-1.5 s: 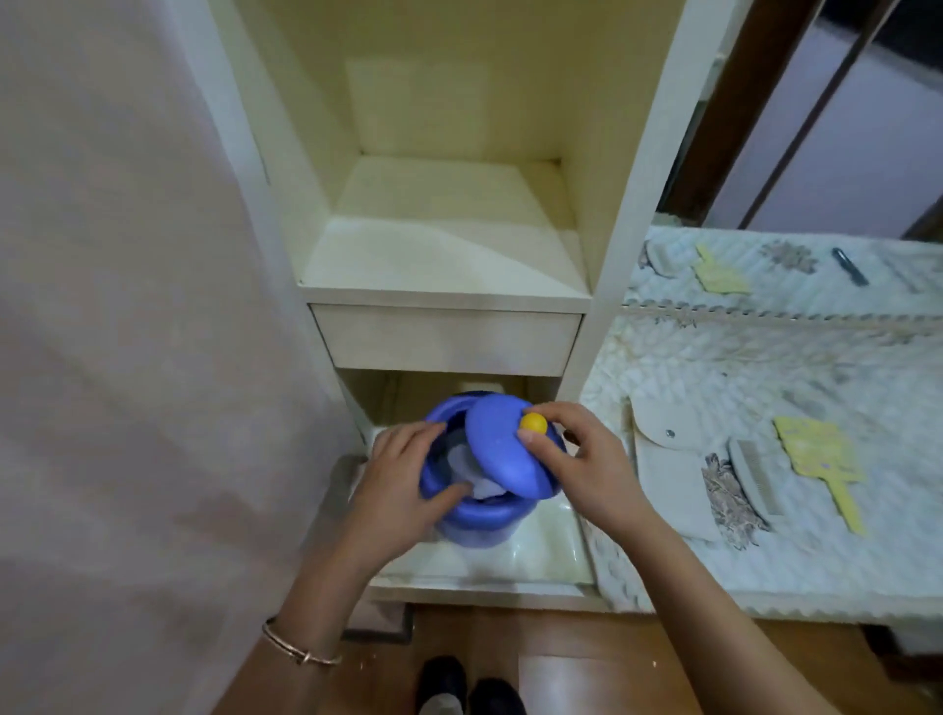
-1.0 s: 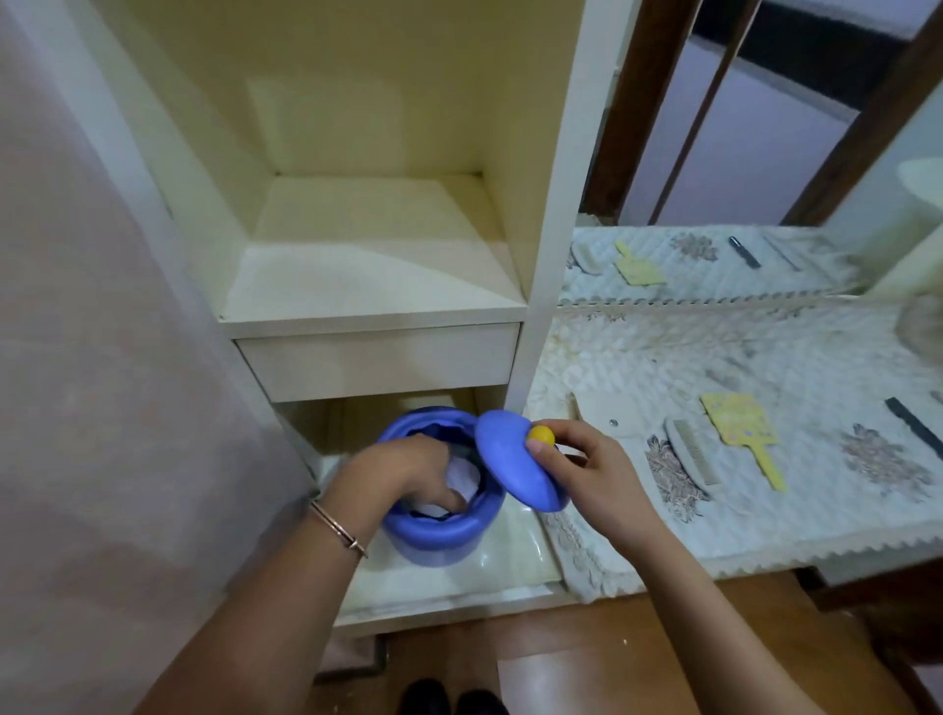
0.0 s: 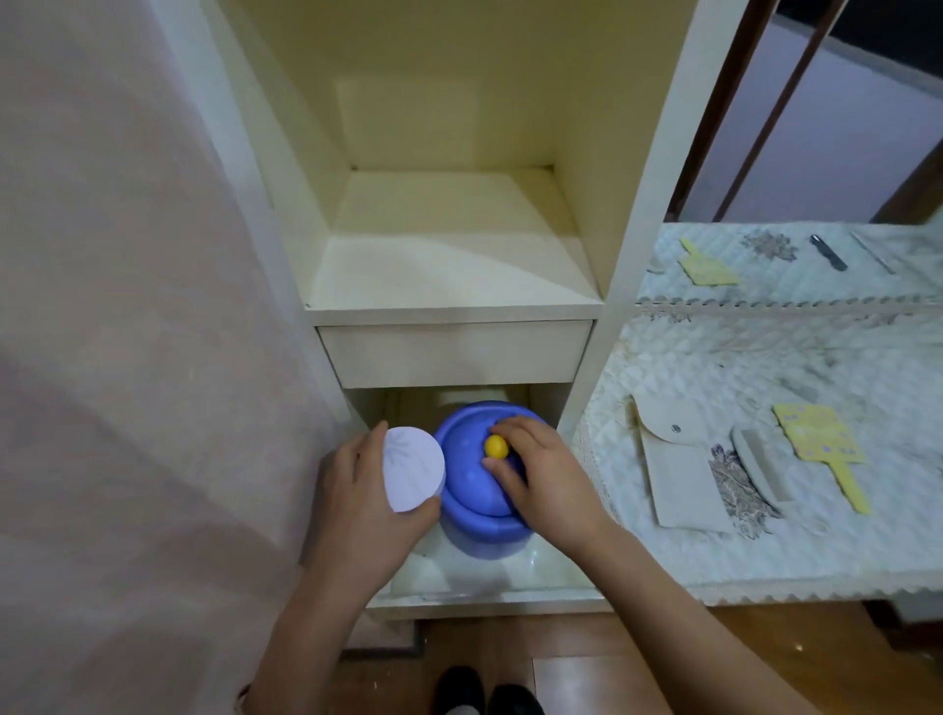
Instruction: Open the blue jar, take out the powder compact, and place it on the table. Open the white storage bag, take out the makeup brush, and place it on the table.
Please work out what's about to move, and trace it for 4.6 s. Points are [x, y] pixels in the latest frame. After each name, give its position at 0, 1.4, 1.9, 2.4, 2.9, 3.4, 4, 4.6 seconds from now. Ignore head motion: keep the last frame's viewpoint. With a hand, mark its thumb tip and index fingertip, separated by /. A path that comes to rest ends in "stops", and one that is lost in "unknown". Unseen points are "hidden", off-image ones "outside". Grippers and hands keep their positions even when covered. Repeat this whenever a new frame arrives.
blue jar lid with yellow knob: [486, 460] hidden hidden hidden hidden hidden hidden [515, 456]
round white powder compact: [411, 467] [897, 465] [908, 443] [932, 446] outside outside outside outside
left hand: [451, 496]/[386, 421] [933, 502]/[843, 424] [911, 497]/[877, 433] [935, 500]/[889, 448] [914, 470]/[923, 456] outside/[900, 429] outside/[886, 430] [688, 460]/[629, 441]
right hand: [484, 457]/[489, 426] [884, 482]/[854, 450] [914, 459]/[871, 435] [906, 455]/[892, 415] outside [932, 377]/[909, 382] [939, 379]/[913, 377] [752, 434]/[724, 414]

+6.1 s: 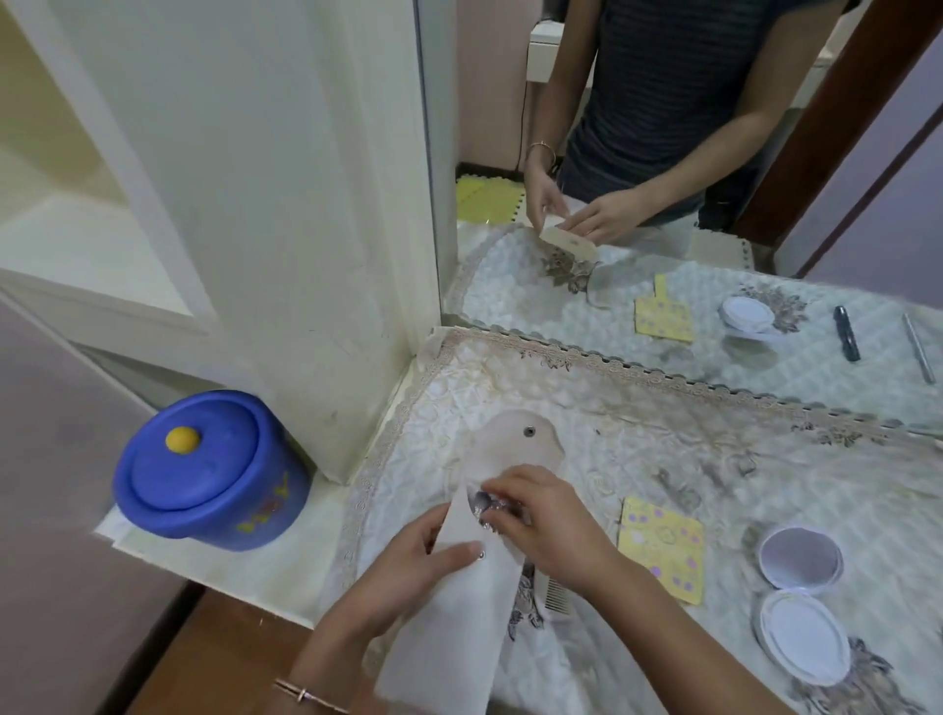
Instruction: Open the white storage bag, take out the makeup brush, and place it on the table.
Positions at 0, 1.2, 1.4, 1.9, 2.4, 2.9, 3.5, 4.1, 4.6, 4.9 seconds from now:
white snap pouch: [464, 590] [448, 606] [440, 608] [387, 559] [445, 581] [450, 596] [429, 604] [403, 575] [450, 589] [461, 588]
silver makeup brush with small round head: hidden [509, 521] [497, 514] [512, 549] [492, 597] stops
thin silver makeup brush: hidden [520, 520] [511, 514] [531, 548] [517, 599] [517, 599] [517, 599] hidden hidden hidden
silver makeup brush with wide head: hidden hidden hidden hidden hidden [490, 517] [487, 535] [528, 552] [534, 539] [537, 531]
left hand: [483, 549]/[488, 514] [474, 568]/[483, 551] [465, 567]/[472, 550] [390, 523]/[394, 518] [454, 535]/[460, 528] [469, 547]/[478, 540] [455, 565]/[461, 547] [411, 534]/[419, 525] [461, 521]/[469, 520] [464, 522]/[489, 529]
right hand: [479, 505]/[474, 480] [535, 475]/[539, 467] [533, 464]/[542, 457] [540, 480]/[542, 465] [466, 507]/[467, 498] [476, 525]/[481, 518] [487, 521]/[498, 513] [528, 486]/[547, 437] [471, 503]/[465, 500] [483, 532]/[471, 530]

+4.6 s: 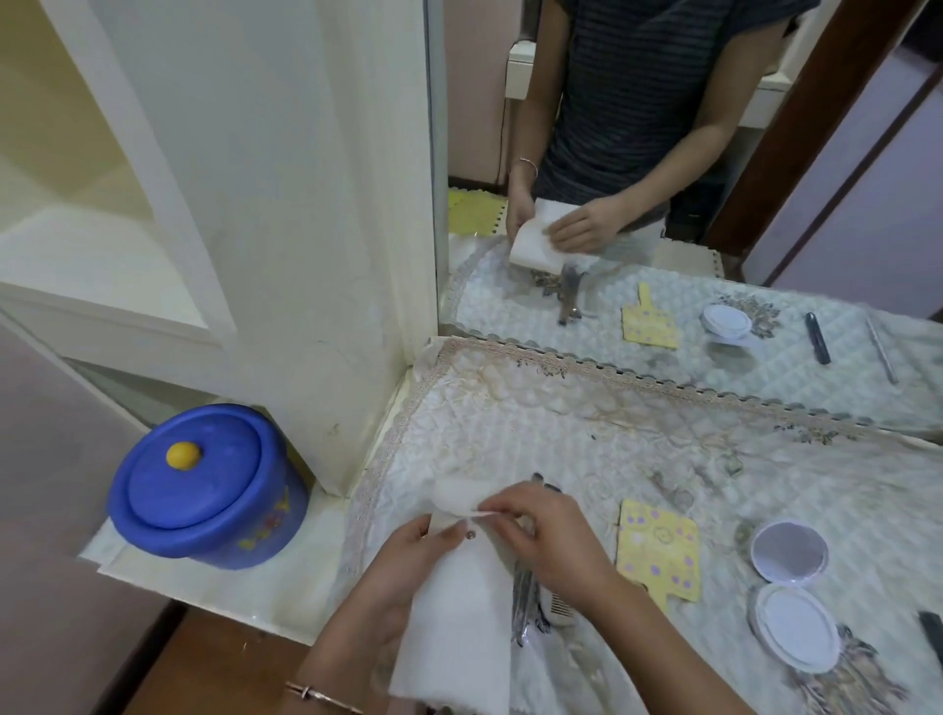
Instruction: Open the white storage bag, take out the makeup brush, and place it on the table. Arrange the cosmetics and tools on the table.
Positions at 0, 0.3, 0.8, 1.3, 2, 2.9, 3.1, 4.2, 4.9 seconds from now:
white snap pouch: [460, 597] [471, 596] [459, 555] [463, 551] [463, 530] stops
white comb: [557, 606] [557, 606] [557, 606] [569, 551] [574, 563] stops
black eyebrow pencil: [933, 634] [933, 634] [933, 634] [933, 634] [933, 634] outside outside outside outside
black pencil cap: hidden hidden hidden hidden hidden outside [941, 599] hidden hidden
left hand: [468, 529]/[475, 527] [472, 529]/[496, 535] [473, 506]/[467, 487] [477, 541]/[471, 503] [613, 606]/[613, 607] outside [929, 576]/outside [917, 624]/[898, 603] outside
right hand: [481, 510]/[473, 507] [492, 538]/[479, 537] [529, 591]/[513, 587] [534, 625]/[535, 585] [759, 684]/[731, 664] outside outside outside outside

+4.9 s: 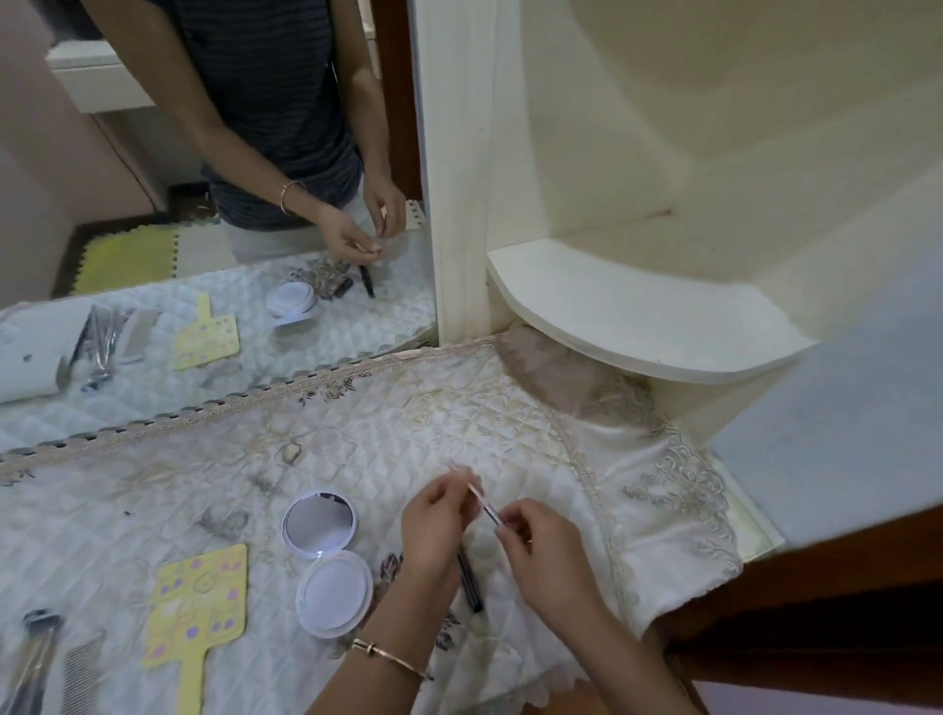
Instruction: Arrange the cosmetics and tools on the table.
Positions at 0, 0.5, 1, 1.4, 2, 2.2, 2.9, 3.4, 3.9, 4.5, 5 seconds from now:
round white powder compact: [330, 572] [330, 572] [330, 572] [330, 572] [330, 572] [330, 572] [366, 560] [380, 558] stops
white comb: [78, 675] [78, 675] [78, 675] [78, 675] [78, 675] [78, 675] [78, 675] [78, 675] [78, 675] [63, 675] [168, 638]
yellow hand mirror: [196, 606] [196, 606] [196, 606] [196, 606] [196, 606] [196, 606] [196, 606] [196, 606] [196, 607] [246, 600] [293, 587]
black eyebrow pencil: [469, 581] [469, 581] [469, 581] [469, 581] [433, 561] stops
slim silver cosmetic pencil: [492, 513] [534, 540] [506, 557] [467, 574] [473, 570] [472, 570] [464, 554] [465, 556] [457, 558] [448, 560] [448, 560]
small silver pencil cap: [460, 476] [490, 525] [461, 552] stops
left hand: [462, 468]/[480, 477] [504, 519]/[495, 504] [429, 549]/[430, 534] [422, 557]/[426, 546] [450, 583]/[433, 549] [448, 578]/[434, 550] [403, 609]/[371, 557] [414, 614]/[386, 556] [243, 654]/[228, 627] outside/[112, 679] [209, 675]/[200, 616]
right hand: [499, 522]/[493, 523] [519, 512]/[516, 510] [494, 533]/[491, 523] [455, 541]/[456, 542] [463, 552]/[454, 539] [459, 552]/[451, 534] [458, 540]/[452, 523] [460, 545]/[456, 528] [429, 536]/[425, 522] outside/[244, 658] [271, 649]/[302, 642]

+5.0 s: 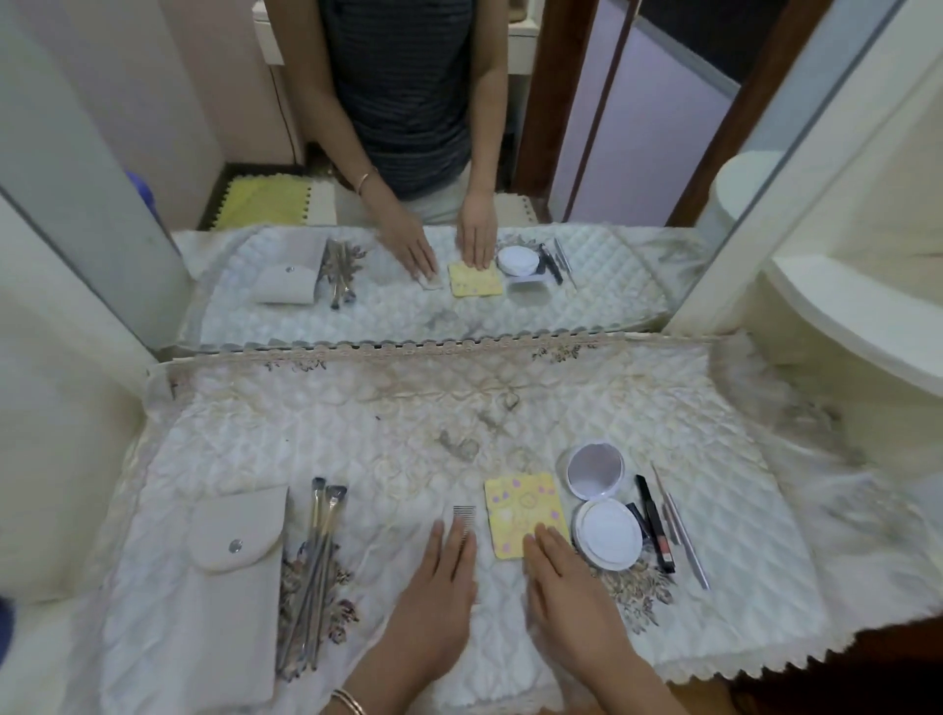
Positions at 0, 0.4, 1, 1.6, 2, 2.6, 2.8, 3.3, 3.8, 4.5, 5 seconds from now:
white snap pouch: [236, 593] [236, 593] [236, 593] [245, 595] [265, 591] [300, 588] [297, 581] [320, 578] [334, 577] [335, 565] [333, 565]
silver makeup brush with small round head: [309, 560] [309, 560] [317, 541] [319, 571] [358, 566] [394, 568] [394, 568] [394, 568] [394, 568] [399, 552] [395, 525]
thin silver makeup brush: hidden hidden hidden hidden hidden [432, 563] [424, 565] [418, 567] [418, 567] [410, 558] [408, 525]
silver makeup brush with wide head: [323, 568] [323, 568] [327, 546] [314, 572] [358, 568] [440, 558] [433, 561] [446, 558] [442, 523] [443, 559] [422, 527]
white comb: [461, 525] [476, 525] [453, 565] [453, 565] [453, 565] [453, 565] [453, 565] [453, 565] [453, 565] [470, 537] [452, 553]
left hand: [464, 568]/[457, 517] [485, 592]/[468, 547] [303, 580]/[307, 547] [224, 605]/[192, 589] [230, 600]/[217, 566] [266, 599]/[271, 568] [259, 588]/[267, 566] [280, 581]/[291, 559] [293, 578]/[308, 553] [405, 601]/[403, 557] [423, 589]/[423, 544]
right hand: [538, 558]/[526, 564] [537, 600]/[530, 563] [347, 585]/[339, 577] [300, 553]/[319, 543] [344, 555]/[352, 550] [436, 545]/[430, 548] [431, 555]/[423, 559] [436, 540]/[448, 521] [414, 608]/[420, 570] [456, 564]/[461, 544] [495, 544]/[500, 519]

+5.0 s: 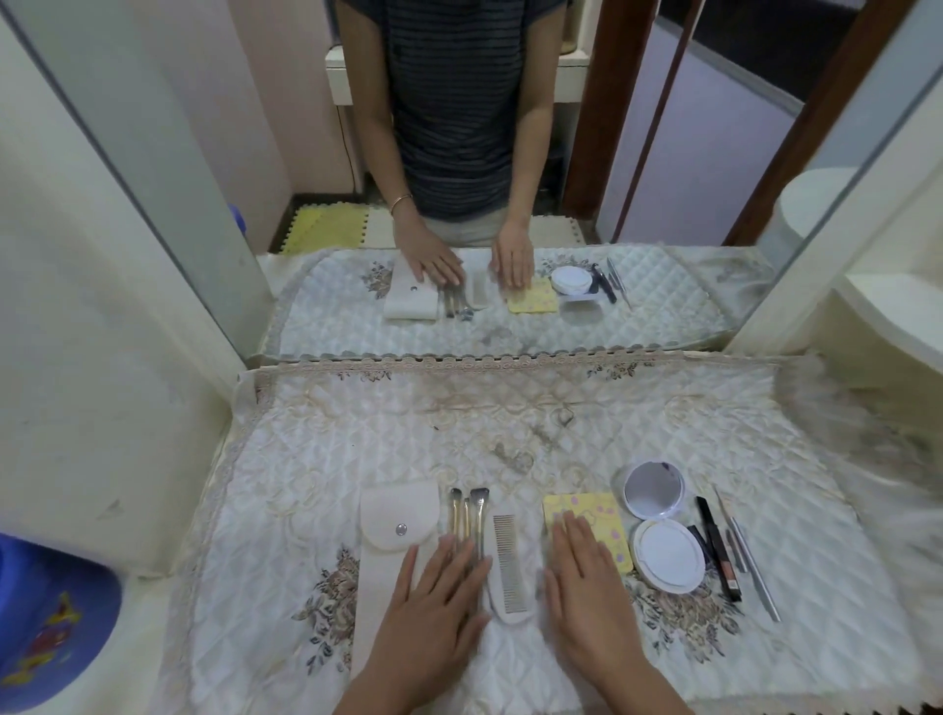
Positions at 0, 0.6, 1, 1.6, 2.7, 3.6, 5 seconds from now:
round white powder compact: [663, 534] [663, 534] [642, 526] [635, 530] [631, 505] stops
silver makeup brush with small round head: [454, 531] [455, 553] stops
thin silver makeup brush: [467, 531] [469, 556] stops
silver makeup brush with wide head: [480, 534] [484, 552] stops
yellow hand mirror: [586, 532] [554, 537] stops
black eyebrow pencil: [718, 548] [718, 548] [718, 548] [717, 542] [696, 547] [688, 543] [708, 549]
black pencil cap: [700, 544] [700, 544] [698, 543] [694, 542] hidden hidden [672, 564]
slim silver cosmetic pencil: [748, 556] [748, 556] [748, 556] [735, 525] [716, 552] [722, 551] [737, 559]
left hand: [481, 595]/[480, 552] [504, 585]/[493, 552] [547, 589]/[538, 547] [629, 569]/[603, 513] [695, 566]/[688, 552] [710, 567]/[682, 541] [688, 607]/[663, 545]
right hand: [553, 556]/[556, 532] [580, 569]/[583, 545] [621, 581]/[658, 561] [712, 554]/[733, 534] [703, 537]/[709, 537] [707, 549]/[694, 523] [736, 603]/[684, 512]

